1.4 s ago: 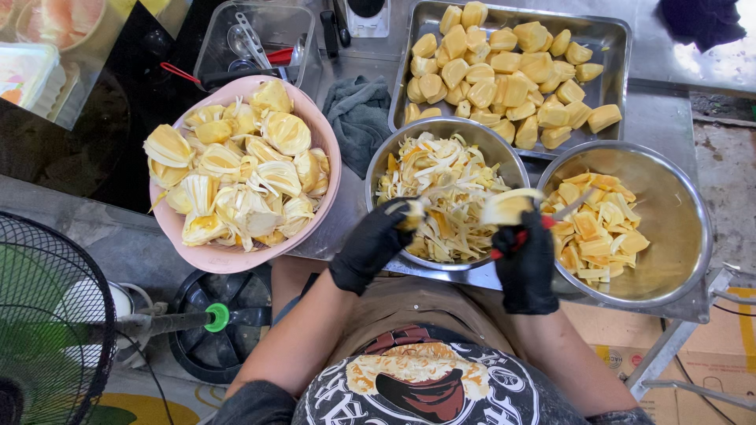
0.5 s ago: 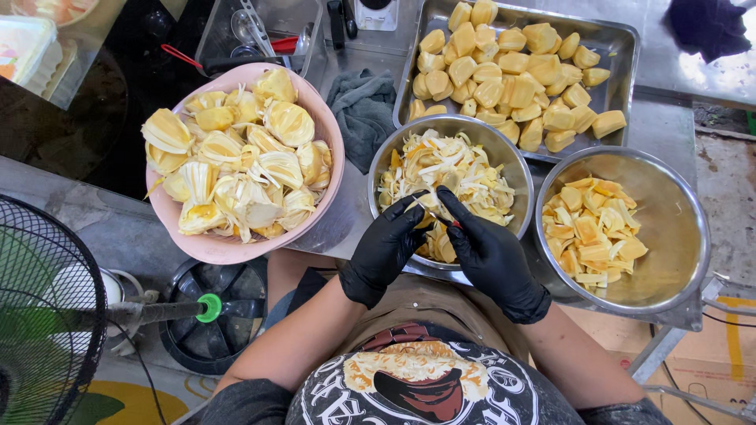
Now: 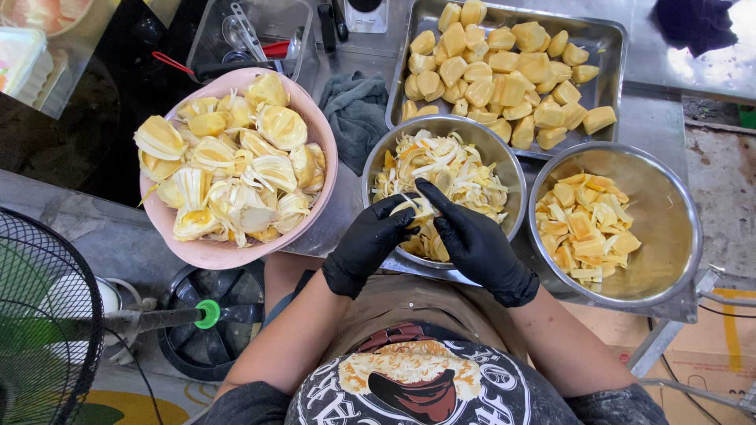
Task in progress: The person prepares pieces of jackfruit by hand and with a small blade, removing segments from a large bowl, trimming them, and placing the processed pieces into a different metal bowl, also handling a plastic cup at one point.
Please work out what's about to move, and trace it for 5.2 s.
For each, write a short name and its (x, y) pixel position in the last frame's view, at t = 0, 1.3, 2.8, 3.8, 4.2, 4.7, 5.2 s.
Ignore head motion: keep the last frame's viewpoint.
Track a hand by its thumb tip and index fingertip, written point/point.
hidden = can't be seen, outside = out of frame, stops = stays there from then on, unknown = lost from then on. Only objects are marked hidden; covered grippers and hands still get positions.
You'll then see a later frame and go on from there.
small red-handled knife: (430, 213) (438, 207) (437, 206) (429, 241) (420, 220) (414, 217) (411, 221)
small yellow jackfruit pod: (412, 209) (406, 204) (411, 206) (395, 214) (400, 206) (400, 194) (394, 188)
left hand: (407, 214)/(419, 200) (406, 220)/(397, 176) (409, 222)/(407, 196) (407, 230)/(406, 214) (413, 221)/(403, 204) (404, 208)/(400, 194) (392, 200)/(396, 190)
right hand: (436, 225)/(426, 186) (419, 217)/(414, 188) (416, 217)/(410, 193) (433, 227)/(403, 217) (416, 236)/(408, 207) (411, 225)/(414, 202) (410, 224)/(404, 200)

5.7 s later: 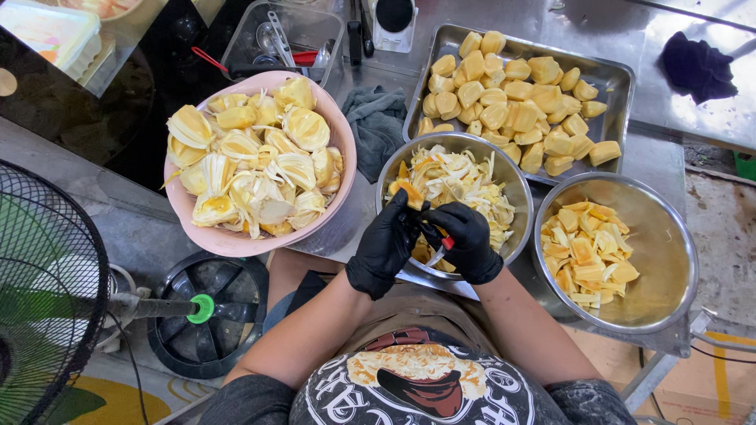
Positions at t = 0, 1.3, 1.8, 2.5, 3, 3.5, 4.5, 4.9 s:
small red-handled knife: (443, 247) (454, 219) (438, 220) (461, 191) (469, 195) (502, 205) (478, 264) (483, 241)
small yellow jackfruit pod: (406, 194) (414, 206) (416, 207) (399, 206) (407, 196) (454, 215) hidden hidden
left hand: (400, 194)/(411, 188) (414, 215)/(419, 190) (414, 216)/(420, 195) (404, 214)/(410, 191) (411, 205)/(414, 187) (442, 215)/(448, 208) (423, 146)/(445, 133) (426, 210)/(433, 189)
right hand: (426, 228)/(427, 214) (444, 226)/(446, 184) (441, 231)/(435, 195) (466, 197)/(456, 184) (452, 191)/(462, 187) (471, 211)/(462, 205) (482, 268)/(467, 242) (477, 260)/(468, 238)

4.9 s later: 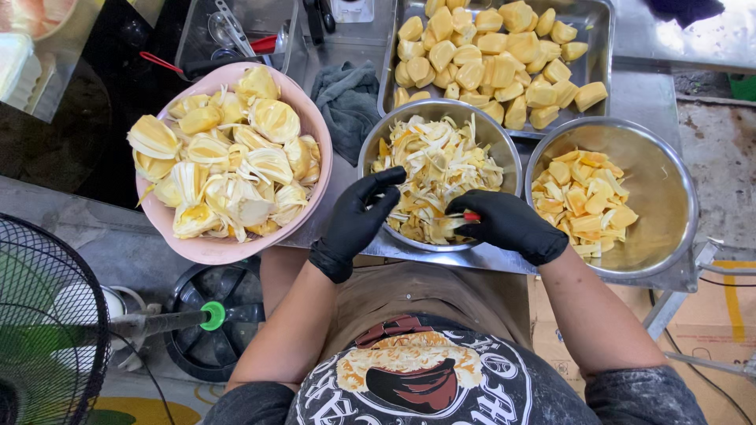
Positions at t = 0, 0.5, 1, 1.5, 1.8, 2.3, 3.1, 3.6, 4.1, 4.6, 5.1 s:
small red-handled knife: (464, 216) (444, 203) (421, 188) (414, 175) (432, 173) (457, 170) (470, 168) (447, 190) (476, 165) (413, 196) (421, 193)
large yellow jackfruit pod: (454, 221) (412, 177) (407, 177) (409, 191) (405, 197) (438, 177) (394, 182) (407, 182) (392, 180) (402, 184) (405, 189)
left hand: (398, 193)/(403, 170) (396, 176)/(406, 164) (393, 176)/(407, 166) (398, 182)/(412, 171) (395, 190)/(410, 178) (390, 179)/(405, 169) (413, 194)/(406, 168) (414, 205)/(403, 156) (401, 188)/(396, 155) (401, 198)/(399, 165) (400, 204)/(401, 171)
right hand: (461, 236)/(449, 215) (458, 173)/(436, 167) (428, 203)/(421, 166) (427, 195)/(416, 158) (429, 202)/(414, 173) (461, 168)/(451, 160) (457, 172)/(461, 150) (411, 195)/(423, 174) (466, 160)/(465, 154) (421, 205)/(416, 169) (420, 200)/(411, 164)

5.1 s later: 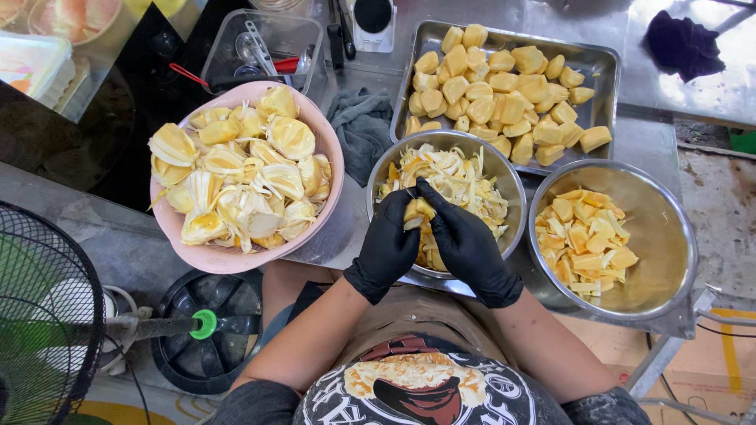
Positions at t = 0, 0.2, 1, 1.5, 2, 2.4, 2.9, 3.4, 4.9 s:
small red-handled knife: (437, 216) (440, 215) (455, 211) (458, 205) (457, 199) (446, 206) (449, 200) (456, 204) (450, 210)
large yellow jackfruit pod: (418, 211) (411, 216) (399, 192) (384, 189) (417, 205) (420, 204) (409, 188) (425, 190) (406, 179)
left hand: (415, 226)/(417, 194) (418, 224)/(416, 191) (382, 188)/(415, 176) (391, 193)/(395, 179) (421, 224)/(419, 185) (412, 218)/(421, 188) (413, 196)/(407, 178) (421, 195)/(423, 186) (398, 177)/(403, 163)
right hand: (434, 223)/(428, 188) (435, 228)/(425, 199) (432, 213)/(438, 175) (446, 204)/(446, 189) (433, 215)/(428, 198) (433, 212)/(431, 193) (432, 197)/(431, 180) (429, 200)/(435, 170) (429, 194)/(433, 185)

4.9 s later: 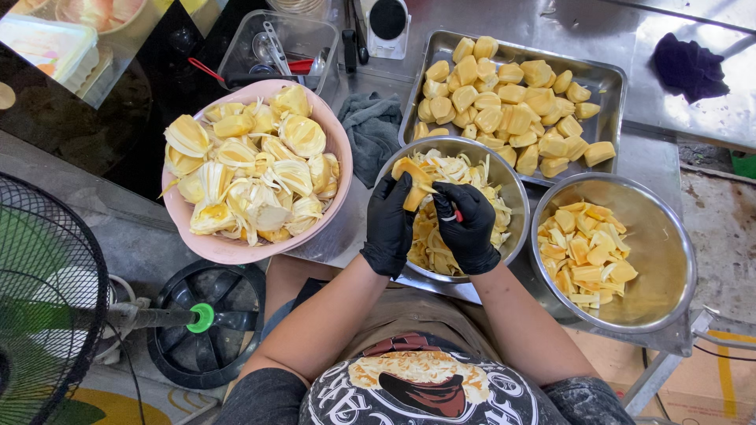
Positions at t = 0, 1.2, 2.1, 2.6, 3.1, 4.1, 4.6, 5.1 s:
small red-handled knife: (455, 213) (461, 215) (460, 212) (459, 211) (462, 203) (733, 289) (582, 248) (528, 244)
large yellow jackfruit pod: (412, 181) (415, 205) (413, 231) (402, 185) (419, 196) (629, 276) stops
jackfruit chunk with white fibres: (265, 209) (265, 209) (265, 209) (265, 209) (265, 209) (265, 209) (265, 209) (294, 185)
left hand: (404, 179)/(409, 165) (412, 193)/(418, 189) (415, 220)/(427, 218) (397, 185)/(406, 173) (410, 193)/(410, 181) (464, 224)/(479, 198) (247, 145)/(240, 116) (308, 173)/(323, 158)
right hand: (435, 196)/(439, 187) (446, 223)/(447, 188) (446, 218)/(429, 186) (441, 216)/(442, 198) (442, 212)/(445, 204) (712, 280)/(714, 267) (573, 261)/(562, 235) (528, 249)/(514, 223)

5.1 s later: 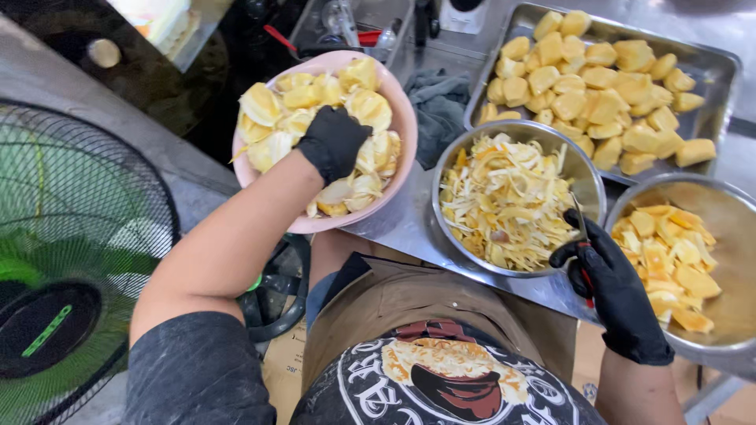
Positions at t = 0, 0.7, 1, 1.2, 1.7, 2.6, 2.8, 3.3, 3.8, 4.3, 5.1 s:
small red-handled knife: (584, 242) (519, 192) (503, 195) (490, 197) (496, 203) (482, 206) (482, 203) (510, 205) (538, 207) (521, 198) (523, 214)
jackfruit chunk with white fibres: (345, 159) (286, 80) (423, 158) (461, 184) (474, 199) (459, 202) (461, 203) (469, 202) (464, 196) (481, 200) (482, 210)
left hand: (359, 148)/(375, 135) (312, 88)/(301, 72) (414, 142)/(424, 142) (458, 181)/(468, 168) (480, 203)/(484, 186) (454, 201)/(461, 187) (462, 209)/(468, 191) (470, 207)/(484, 189) (464, 198)/(476, 178) (462, 198)/(473, 191) (473, 225)/(477, 198)
right hand: (584, 248)/(570, 219) (510, 200)/(512, 181) (518, 218)/(508, 185) (504, 227)/(503, 183) (501, 225)/(504, 196) (490, 217)/(485, 201) (487, 224)/(482, 189) (517, 212)/(509, 210) (524, 207)/(536, 175) (507, 202)/(498, 196) (491, 222)/(503, 195)

